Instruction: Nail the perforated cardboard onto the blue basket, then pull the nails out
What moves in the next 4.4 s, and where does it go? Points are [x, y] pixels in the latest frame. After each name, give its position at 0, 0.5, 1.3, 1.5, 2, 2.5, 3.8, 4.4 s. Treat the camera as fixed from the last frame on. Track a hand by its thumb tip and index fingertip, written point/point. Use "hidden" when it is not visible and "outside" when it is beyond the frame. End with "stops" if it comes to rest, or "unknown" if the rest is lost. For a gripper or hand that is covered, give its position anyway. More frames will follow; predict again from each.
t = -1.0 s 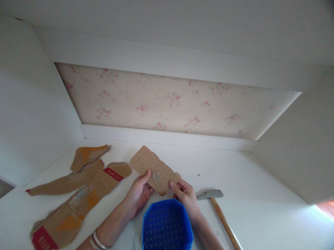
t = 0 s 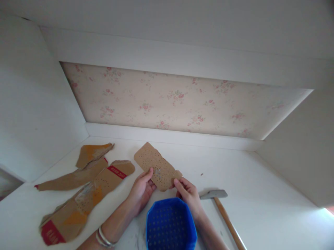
right hand: [175, 179]/[172, 188] [175, 179]/[174, 187] [178, 178]/[177, 188] [178, 178]/[178, 188] [178, 178]/[177, 188] [178, 178]/[178, 188] [177, 179]/[178, 173] [175, 181]/[174, 176]

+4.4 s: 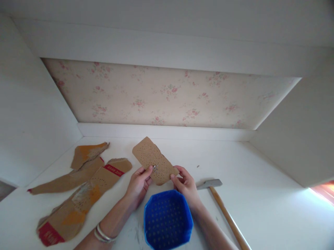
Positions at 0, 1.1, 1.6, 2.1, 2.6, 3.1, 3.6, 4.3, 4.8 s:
perforated cardboard piece: [154, 161] [169, 171] [151, 157] [144, 156] [150, 159] [153, 161] [153, 161] [167, 169] [168, 169]
bunch of small metal nails: [154, 168] [164, 166] [170, 168] [171, 172] [172, 173] hidden hidden hidden hidden
left hand: [153, 167]/[153, 164] [166, 179]/[170, 171] [152, 168]/[149, 171] [145, 162]/[143, 164] [148, 164]/[147, 162] [150, 165]/[150, 162] [152, 165]/[151, 162] [160, 174]/[157, 160] [162, 176]/[159, 161]
right hand: [171, 175]/[171, 170] [169, 173]/[166, 182] [173, 171]/[170, 177] [175, 176]/[173, 181] [174, 176]/[174, 181] [174, 176]/[173, 181] [174, 177]/[173, 180] [171, 182]/[167, 172] [174, 180]/[169, 181]

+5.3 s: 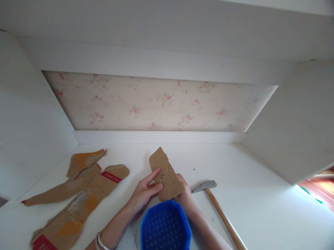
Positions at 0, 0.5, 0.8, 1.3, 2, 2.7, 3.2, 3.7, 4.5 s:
perforated cardboard piece: [166, 174] [164, 174] [166, 175] [165, 174] [166, 178] [154, 164] [166, 168] [161, 168] [138, 163]
left hand: [162, 184]/[159, 169] [159, 184]/[158, 171] [160, 184]/[159, 171] [159, 183]/[158, 172] [161, 186]/[161, 176] [154, 176]/[145, 168] [160, 186]/[161, 179] [158, 181]/[161, 175] [140, 167]/[136, 165]
right hand: [167, 188]/[164, 185] [166, 191]/[162, 183] [167, 187]/[162, 184] [169, 188]/[162, 182] [168, 184]/[162, 187] [180, 178]/[176, 174] [166, 187]/[161, 181] [170, 185]/[164, 181] [169, 183]/[163, 183]

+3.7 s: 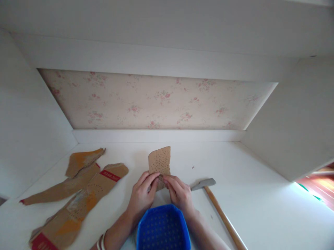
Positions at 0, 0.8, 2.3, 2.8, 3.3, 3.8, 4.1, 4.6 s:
perforated cardboard piece: [160, 166] [136, 162] [166, 172] [157, 164] [152, 160] [165, 165] [164, 164] [135, 158]
left hand: [156, 179]/[160, 174] [139, 166]/[135, 164] [159, 182]/[159, 170] [154, 175]/[152, 166] [153, 175]/[154, 169] [163, 185]/[165, 177] [158, 181]/[161, 172] [139, 166]/[134, 161]
right hand: [168, 183]/[163, 179] [168, 181]/[162, 181] [164, 188]/[163, 182] [177, 178]/[171, 172] [169, 181]/[168, 174] [167, 182]/[162, 180] [167, 184]/[162, 183] [171, 177]/[166, 175]

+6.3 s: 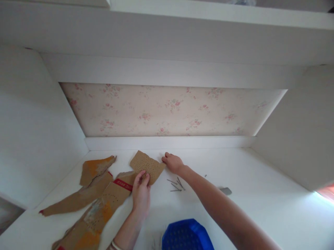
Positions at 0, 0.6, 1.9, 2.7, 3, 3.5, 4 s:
perforated cardboard piece: [147, 167] [151, 167] [179, 180] [164, 170] [169, 171] [174, 174] [148, 166]
single metal nail: [170, 166] [180, 174] hidden hidden hidden hidden hidden
left hand: [148, 174]/[145, 172] [151, 175]/[148, 172] [174, 189]/[173, 178] [165, 181]/[160, 174] [171, 186]/[166, 180] [174, 188]/[170, 187] [152, 176]/[148, 176]
right hand: [164, 164]/[163, 160] [180, 182]/[178, 177] [174, 192]/[177, 183] [188, 184]/[182, 182] [180, 191]/[180, 185] [181, 192]/[175, 192] [179, 188]/[174, 188]

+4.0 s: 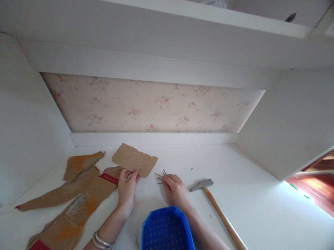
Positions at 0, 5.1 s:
perforated cardboard piece: [135, 160] outside
left hand: [138, 169]/[135, 170] [132, 215]/[124, 227]
right hand: [164, 180]/[159, 180] [203, 231]/[191, 209]

